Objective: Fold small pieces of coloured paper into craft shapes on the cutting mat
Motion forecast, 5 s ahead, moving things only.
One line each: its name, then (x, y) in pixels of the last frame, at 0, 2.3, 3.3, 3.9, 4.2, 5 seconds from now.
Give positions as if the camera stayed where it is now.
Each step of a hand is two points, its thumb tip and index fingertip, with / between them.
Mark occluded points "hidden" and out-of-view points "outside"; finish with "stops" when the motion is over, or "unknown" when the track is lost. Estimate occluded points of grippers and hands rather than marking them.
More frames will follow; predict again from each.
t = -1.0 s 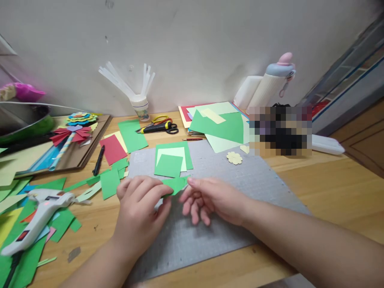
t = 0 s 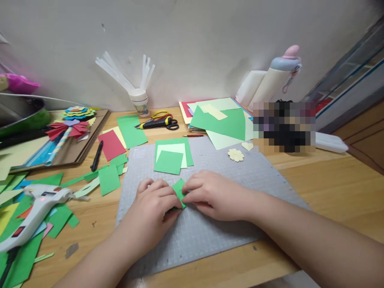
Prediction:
left hand: (178, 207)/(182, 212) (176, 202)/(171, 205) (172, 199)/(170, 203) (172, 200)/(168, 201) (173, 198)/(168, 200) (177, 203)/(181, 204)

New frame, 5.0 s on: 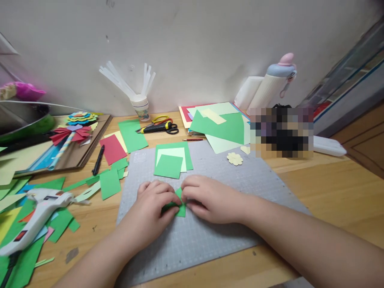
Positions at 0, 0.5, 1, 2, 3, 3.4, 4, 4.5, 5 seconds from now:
small green folded paper: (179, 202) (178, 202) (175, 203) (179, 183) (180, 199) (182, 204) stops
left hand: (177, 207)/(181, 207) (175, 203)/(173, 209) (176, 193)/(172, 197) (173, 190)/(164, 190) (171, 203)/(175, 210) (173, 211)/(177, 219) (176, 207)/(174, 213) (176, 202)/(174, 210) (175, 201)/(172, 210)
right hand: (192, 205)/(186, 208) (189, 207)/(178, 195) (185, 200)/(183, 200) (183, 206)/(180, 205) (188, 199)/(188, 202) (188, 207)/(192, 210) (187, 202)/(192, 207) (186, 198)/(191, 203) (187, 197)/(192, 202)

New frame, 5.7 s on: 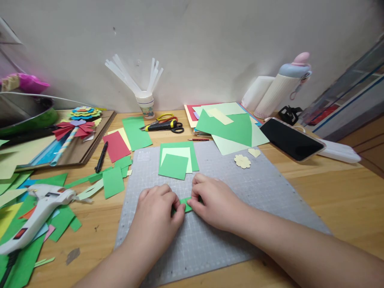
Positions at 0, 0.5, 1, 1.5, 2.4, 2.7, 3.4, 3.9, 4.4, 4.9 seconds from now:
small green folded paper: (186, 206) (184, 207) (182, 207) (186, 206) (187, 205) (186, 208) (188, 209) (189, 213) stops
left hand: (180, 204)/(178, 212) (172, 203)/(188, 206) (168, 203)/(184, 205) (168, 204)/(183, 206) (169, 201)/(185, 204) (168, 200)/(187, 202) (187, 201)/(185, 209) (185, 206)/(183, 210) (185, 202)/(182, 211) (187, 203)/(183, 211)
right hand: (192, 200)/(198, 207) (191, 199)/(197, 205) (190, 222)/(189, 220) (183, 238)/(178, 227) (203, 208)/(216, 221) (194, 213)/(195, 205) (190, 205)/(194, 209) (194, 209)/(195, 213) (189, 210)/(193, 216) (189, 204)/(194, 211)

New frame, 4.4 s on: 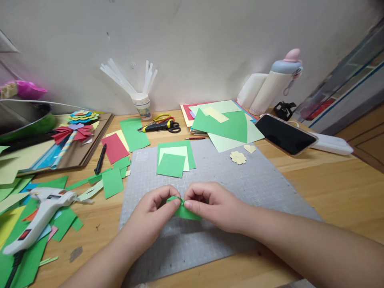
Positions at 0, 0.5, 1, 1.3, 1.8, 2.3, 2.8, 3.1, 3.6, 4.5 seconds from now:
small green folded paper: (185, 209) (186, 207) (187, 208) (189, 210) (194, 216) (189, 209) (184, 203) (186, 203) (189, 206) (184, 207)
left hand: (181, 199)/(179, 207) (183, 199)/(180, 207) (183, 199)/(179, 209) (184, 202)/(181, 211) (186, 206)/(182, 215) (183, 199)/(178, 209) (179, 194)/(178, 200) (181, 198)/(182, 202) (184, 202)/(184, 202) (186, 199)/(182, 205)
right hand: (185, 206)/(189, 211) (184, 200)/(190, 207) (183, 201)/(189, 207) (185, 204)/(192, 209) (187, 205)/(195, 214) (186, 201)/(192, 207) (190, 198)/(191, 204) (189, 197)/(190, 198) (188, 196)/(191, 200) (186, 203)/(194, 206)

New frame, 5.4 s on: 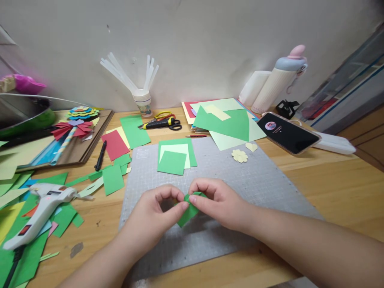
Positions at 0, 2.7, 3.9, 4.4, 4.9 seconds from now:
small green folded paper: (190, 209) (195, 193) (199, 191) (200, 197) (200, 197)
right hand: (190, 199)/(194, 205) (195, 179)/(199, 186) (190, 192)/(194, 201) (189, 199)/(199, 204) (189, 198)/(196, 206)

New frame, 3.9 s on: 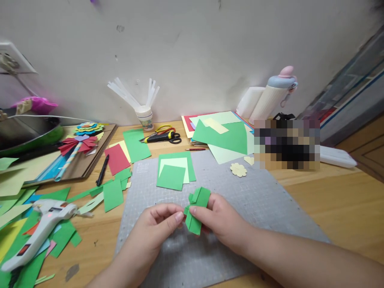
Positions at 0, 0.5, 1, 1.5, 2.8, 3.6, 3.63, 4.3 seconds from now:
small green folded paper: (196, 210) (198, 216) (198, 217) (197, 219) stops
left hand: (187, 212)/(188, 218) (189, 216)/(186, 221) (189, 217)/(187, 221) (189, 217)/(185, 225) (187, 220)/(181, 231) (184, 213)/(185, 224) (184, 213)/(186, 225) (189, 220)/(185, 224)
right hand: (187, 211)/(192, 221) (187, 218)/(197, 223) (186, 218)/(193, 227) (187, 219)/(197, 223) (185, 223)/(193, 225) (186, 218)/(189, 221) (186, 218)/(189, 221) (187, 224)/(192, 225)

